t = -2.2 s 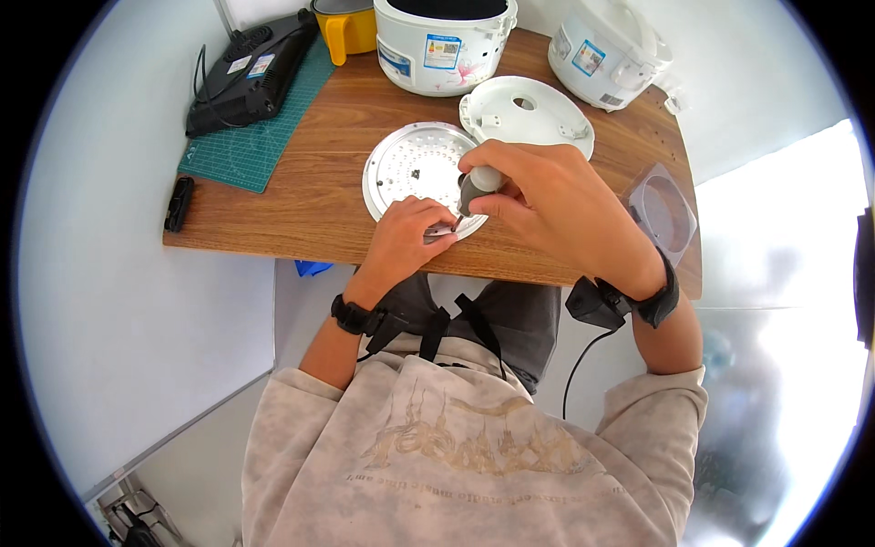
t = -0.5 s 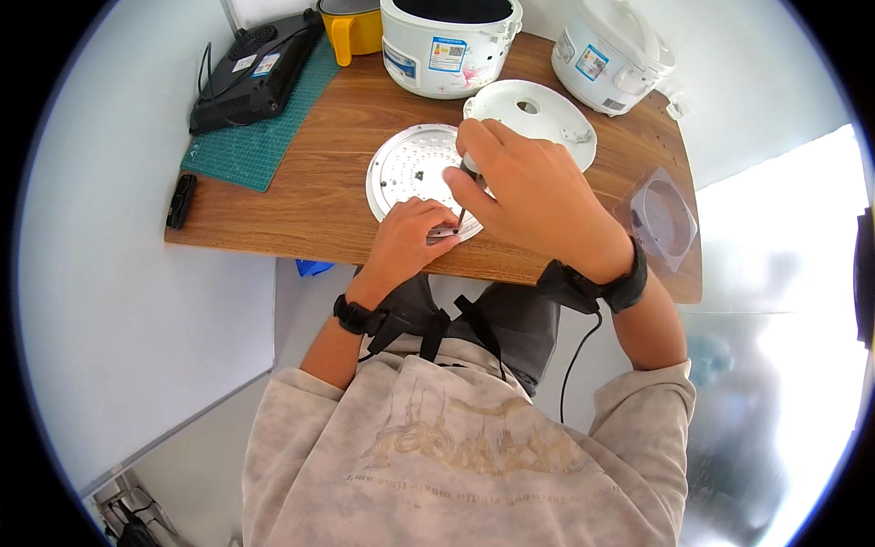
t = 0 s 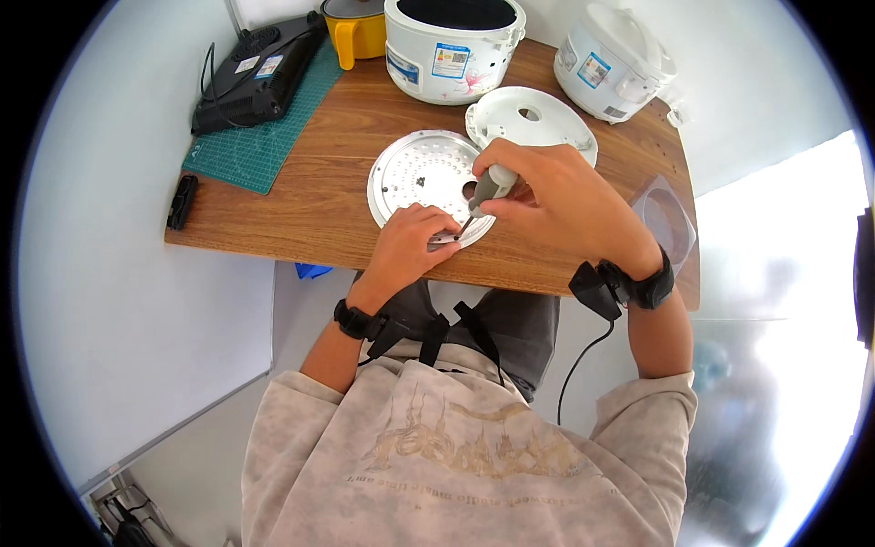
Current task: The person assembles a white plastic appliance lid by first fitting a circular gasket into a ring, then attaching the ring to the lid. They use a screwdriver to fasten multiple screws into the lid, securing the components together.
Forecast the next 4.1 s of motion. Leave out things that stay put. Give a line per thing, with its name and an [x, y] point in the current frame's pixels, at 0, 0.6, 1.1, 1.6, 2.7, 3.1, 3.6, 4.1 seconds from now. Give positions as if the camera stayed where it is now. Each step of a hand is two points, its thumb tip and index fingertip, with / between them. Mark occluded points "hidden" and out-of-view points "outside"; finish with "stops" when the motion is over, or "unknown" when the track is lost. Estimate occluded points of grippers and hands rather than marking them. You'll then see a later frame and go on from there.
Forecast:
gray-handled screwdriver: [485, 193] [489, 189] [482, 196] [481, 196] [486, 199] [476, 199] [467, 196] [461, 200]
right hand: [486, 210]/[487, 174] [476, 204]/[493, 170] [498, 205]/[481, 179] [497, 206]/[482, 181] [481, 209]/[496, 188] [481, 210]/[472, 174] [466, 214]/[468, 181] [462, 217]/[456, 177]

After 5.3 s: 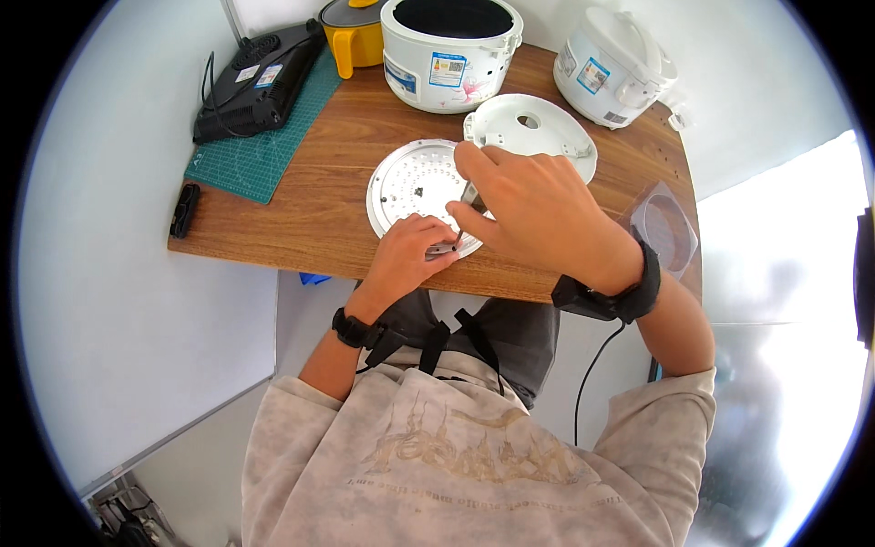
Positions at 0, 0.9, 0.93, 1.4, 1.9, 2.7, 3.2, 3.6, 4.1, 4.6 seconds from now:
gray-handled screwdriver: [473, 200] [474, 213] [475, 213] [467, 216] [466, 203] [513, 200] [532, 204] [529, 199] [524, 189] [540, 197]
round dimpled metal lid plate with white ring: [429, 200] [430, 201] [430, 200] [434, 201] [436, 201] [435, 206] [443, 207] stops
left hand: [454, 255]/[452, 243] [401, 203]/[401, 151] [402, 210]/[403, 152] [389, 252]/[393, 163] [393, 254]/[393, 167] [411, 263]/[386, 186] [423, 266]/[392, 195] stops
right hand: [460, 205]/[480, 174] [476, 222]/[480, 198] [475, 224]/[479, 199] [459, 228]/[471, 201] [447, 195]/[467, 180] [516, 210]/[513, 181] [538, 216]/[536, 187] [535, 208]/[531, 181] [530, 201]/[522, 175] [550, 208]/[544, 181]

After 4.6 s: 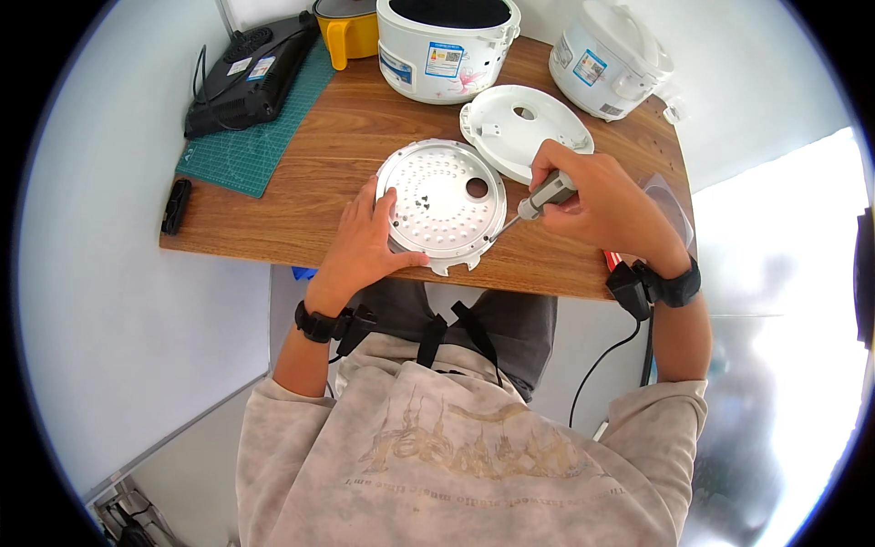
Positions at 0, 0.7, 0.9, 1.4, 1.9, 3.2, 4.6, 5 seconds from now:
gray-handled screwdriver: [541, 197] [540, 197] [538, 200] [535, 198] [531, 200] [540, 197] [553, 215] [538, 223]
right hand: [551, 207]/[546, 180] [547, 209]/[545, 183] [545, 210]/[543, 183] [543, 208]/[540, 181] [539, 210]/[534, 184] [524, 177]/[548, 175] [552, 222]/[565, 200] [542, 244]/[553, 226]

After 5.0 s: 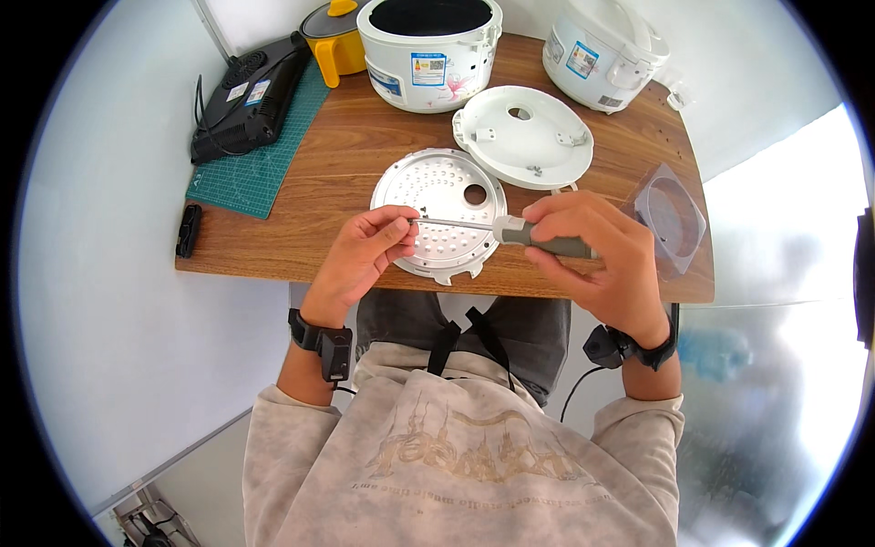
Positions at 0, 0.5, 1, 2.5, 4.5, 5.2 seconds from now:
gray-handled screwdriver: [526, 232] [522, 238] [514, 232] [495, 202] [469, 180] [484, 174]
left hand: [400, 219]/[413, 215] [397, 216]/[410, 213] [401, 213]/[416, 210] [395, 210]/[412, 204] [419, 245]/[423, 234] [413, 229]/[418, 224]
right hand: [533, 254]/[541, 235] [537, 258]/[540, 249] [531, 253]/[532, 241] [511, 230]/[531, 164] [468, 185]/[476, 125] [486, 176]/[511, 131]

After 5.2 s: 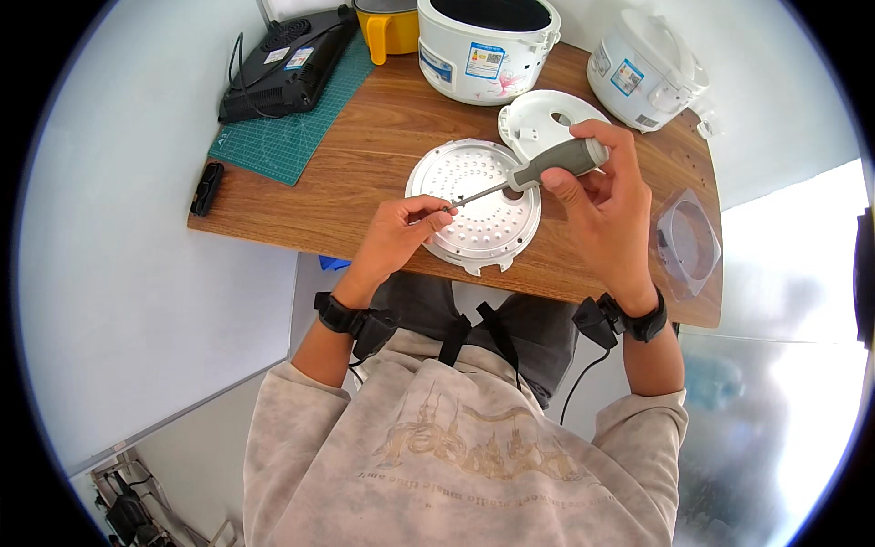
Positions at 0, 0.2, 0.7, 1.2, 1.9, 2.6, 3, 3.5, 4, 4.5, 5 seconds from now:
gray-handled screwdriver: [540, 170] [546, 165] [547, 166] [542, 170] [518, 200] [506, 218] [505, 222] [504, 227] [505, 238] [507, 239] [507, 246]
small black screw: [450, 208] [445, 205] [443, 203] [447, 206] [456, 234] [455, 248] stops
left hand: [448, 215]/[452, 212] [446, 213]/[451, 209] [445, 212]/[450, 206] [450, 214]/[454, 210] [440, 246]/[444, 224] [443, 252]/[448, 239] [442, 252]/[447, 239] [442, 252]/[446, 239] [443, 251]/[446, 238] [451, 254]/[453, 244] [453, 253]/[453, 245]
right hand: [542, 172]/[571, 133] [549, 166]/[579, 130] [557, 162]/[584, 130] [548, 171]/[575, 130] [517, 212]/[530, 157] [506, 232]/[515, 187] [505, 238]/[513, 195] [504, 245]/[512, 202] [507, 257]/[515, 220] [508, 258]/[518, 223] [508, 264]/[519, 231]

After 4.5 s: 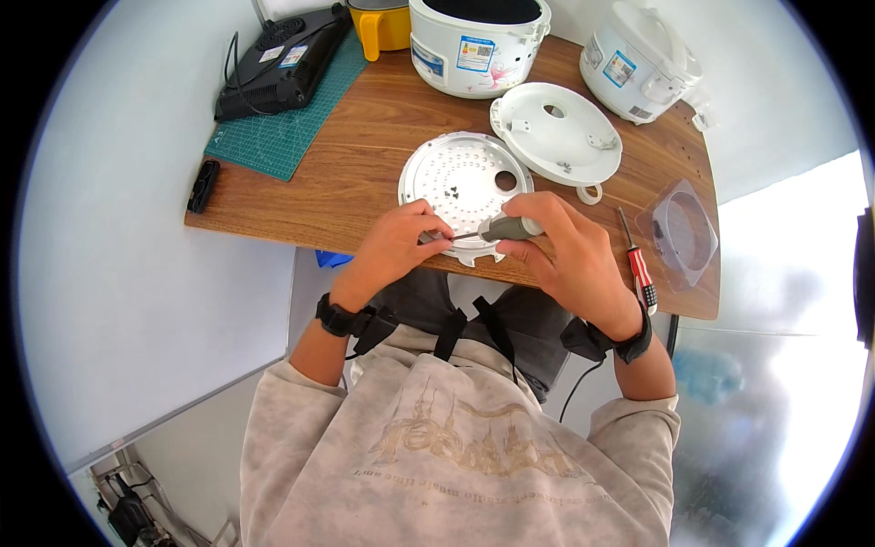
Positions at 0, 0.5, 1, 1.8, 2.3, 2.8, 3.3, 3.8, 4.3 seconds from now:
gray-handled screwdriver: [499, 228] [499, 235] [493, 227] [491, 223] [480, 223] [469, 223] [466, 215] [457, 214] [449, 229]
right hand: [501, 247]/[509, 212] [501, 253]/[510, 219] [505, 240]/[496, 207] [504, 242]/[492, 203] [497, 249]/[466, 201] [487, 245]/[451, 202] [467, 242]/[442, 184] [466, 240]/[439, 182] [466, 241]/[423, 204]

